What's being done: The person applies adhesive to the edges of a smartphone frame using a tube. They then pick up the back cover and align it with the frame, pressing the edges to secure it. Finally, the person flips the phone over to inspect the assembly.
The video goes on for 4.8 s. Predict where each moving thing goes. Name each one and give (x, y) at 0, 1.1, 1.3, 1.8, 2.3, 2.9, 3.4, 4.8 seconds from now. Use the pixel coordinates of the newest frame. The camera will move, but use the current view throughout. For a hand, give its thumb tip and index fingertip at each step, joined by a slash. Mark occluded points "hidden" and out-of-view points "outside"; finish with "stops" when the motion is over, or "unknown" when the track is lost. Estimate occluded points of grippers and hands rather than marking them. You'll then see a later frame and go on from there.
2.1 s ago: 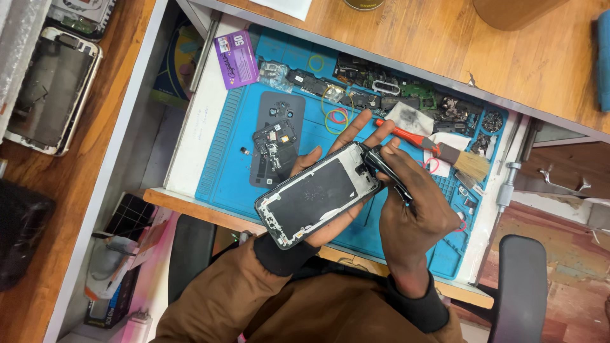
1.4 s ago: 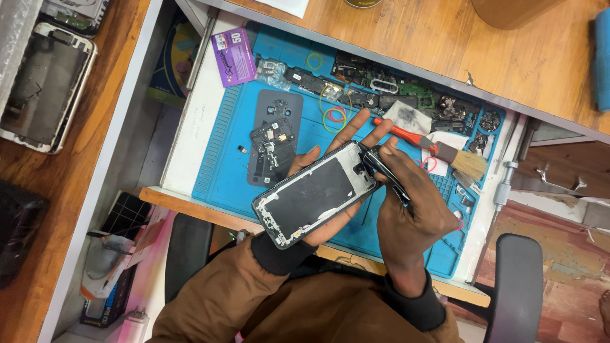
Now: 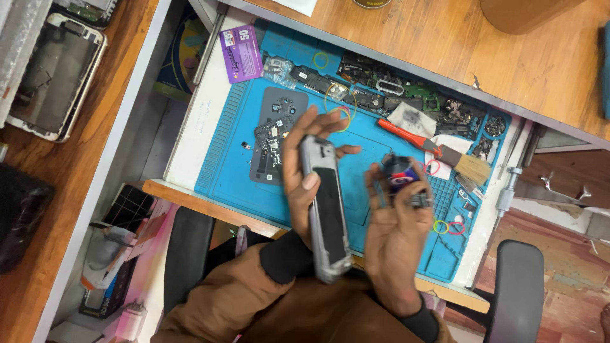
black and silver smartphone frame: (325, 209) (339, 181) (341, 184) (344, 189) stops
black adhesive tube: (404, 180) (376, 182) (351, 178) (353, 181) (353, 186) (350, 184) (353, 185) (361, 179)
left hand: (313, 177)/(313, 115) (278, 143)/(339, 116) (284, 141)/(347, 118) (291, 144)/(358, 127) stops
right hand: (419, 183)/(411, 159) (365, 179)/(376, 157) (350, 182)/(353, 154) (354, 180)/(355, 156) (354, 183)/(352, 157) (353, 182)/(353, 158) (356, 179)/(355, 156) (361, 175)/(363, 152)

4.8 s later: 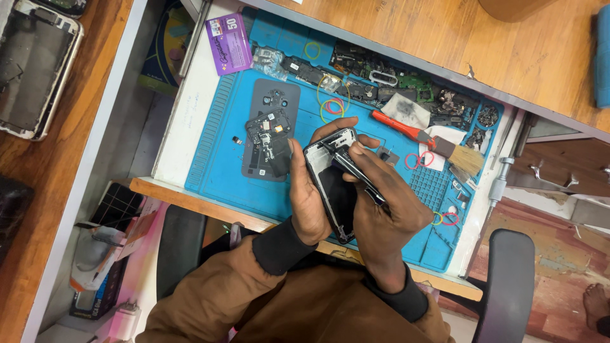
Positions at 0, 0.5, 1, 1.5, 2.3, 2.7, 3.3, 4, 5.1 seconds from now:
black adhesive tube: (357, 174) (359, 174) (364, 173) (363, 174) (371, 172) (371, 170) (373, 171) (377, 169) (378, 168)
right hand: (358, 170)/(360, 146) (358, 171)/(360, 148) (363, 164)/(366, 143) (362, 166)/(365, 144) (369, 161)/(373, 142) (369, 163)/(374, 140) (370, 161)/(375, 140) (381, 164)/(381, 139) (382, 161)/(384, 139)

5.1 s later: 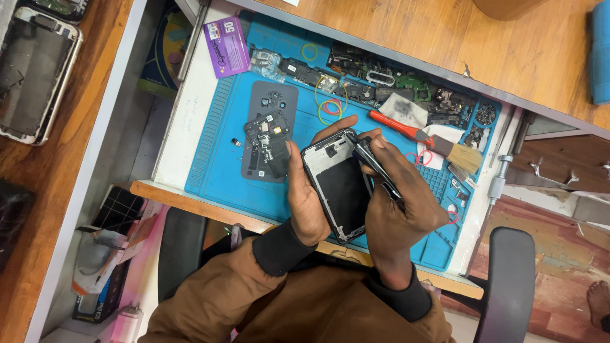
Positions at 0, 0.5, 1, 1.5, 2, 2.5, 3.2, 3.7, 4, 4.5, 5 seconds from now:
black and silver smartphone frame: (339, 185) (341, 185) (341, 184) (342, 184) (338, 181) (382, 202) (350, 184) (338, 174) stops
black adhesive tube: (376, 169) (382, 167) (382, 168) (384, 170) (425, 174) (494, 169) (473, 161) (372, 181) (351, 192) (333, 197) (331, 199)
left hand: (285, 142)/(351, 118) (284, 139)/(351, 118) (285, 140)/(350, 119) (284, 141)/(351, 122) (272, 143)/(328, 102) (279, 160)/(346, 116) (333, 144)/(386, 115) (325, 142)/(366, 110) (322, 135)/(370, 112) (322, 134)/(370, 116) (323, 137)/(366, 121)
right hand: (380, 162)/(381, 139) (382, 162)/(387, 139) (384, 166)/(389, 140) (386, 164)/(391, 142) (431, 180)/(431, 152) (510, 188)/(494, 159) (481, 170)/(478, 144) (360, 174)/(368, 153) (338, 184)/(342, 165) (336, 190)/(329, 171) (337, 191)/(325, 173)

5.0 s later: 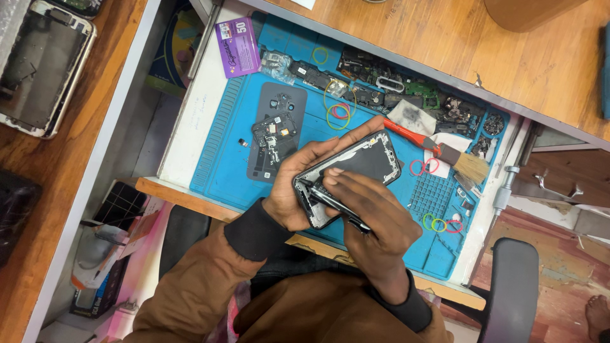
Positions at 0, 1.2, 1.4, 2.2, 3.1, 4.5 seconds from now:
black adhesive tube: (336, 204) (337, 203) (340, 200) (344, 197) (349, 196) (349, 196)
left hand: (329, 142)/(373, 127) (328, 138)/(374, 126) (332, 130)/(383, 122) (326, 137)/(371, 126) (329, 130)/(382, 118) (329, 131)/(379, 118)
right hand: (342, 196)/(332, 178) (342, 194)/(333, 176) (344, 192)/(335, 174) (351, 191)/(339, 172) (355, 192)/(344, 169) (356, 189)/(344, 167)

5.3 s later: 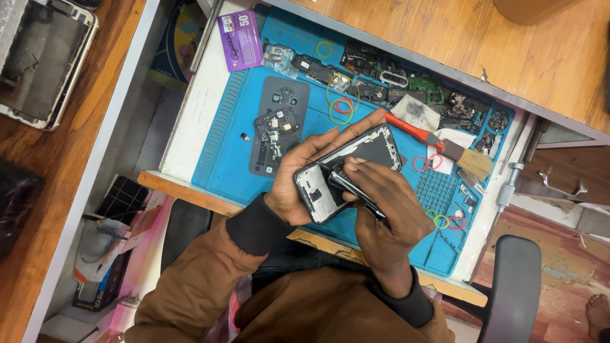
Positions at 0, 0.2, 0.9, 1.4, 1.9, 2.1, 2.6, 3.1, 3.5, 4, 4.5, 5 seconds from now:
black adhesive tube: (355, 191) (354, 191) (360, 189) (364, 187) (364, 187) (369, 183) (373, 182) (375, 179) (378, 179) (378, 179) (383, 176) (386, 174)
right hand: (364, 190)/(351, 162) (365, 191)/(352, 163) (372, 194)/(358, 162) (364, 185)/(362, 158) (365, 183)/(363, 157) (374, 182)/(368, 155) (377, 178)/(372, 152) (381, 182)/(376, 153) (385, 180)/(379, 152) (382, 177)/(379, 151) (388, 175)/(386, 150) (390, 174)/(388, 149)

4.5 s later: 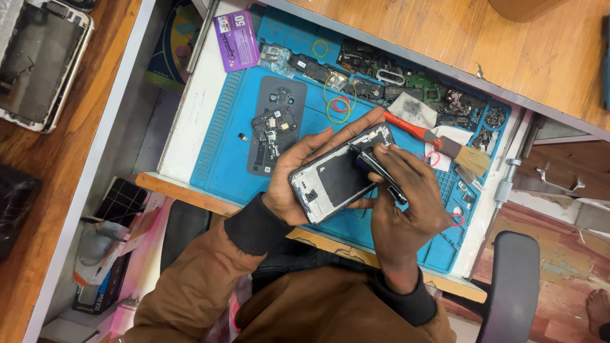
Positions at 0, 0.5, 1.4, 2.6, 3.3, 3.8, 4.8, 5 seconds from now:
black adhesive tube: (380, 174) (382, 173) (385, 173) (396, 170) (397, 170) (411, 170) (417, 169) (410, 171)
right hand: (385, 174)/(382, 148) (387, 173)/(385, 148) (389, 173)/(388, 148) (395, 167)/(400, 145) (397, 168)/(399, 145) (410, 169)/(415, 146) (414, 163)/(421, 142) (411, 168)/(415, 143)

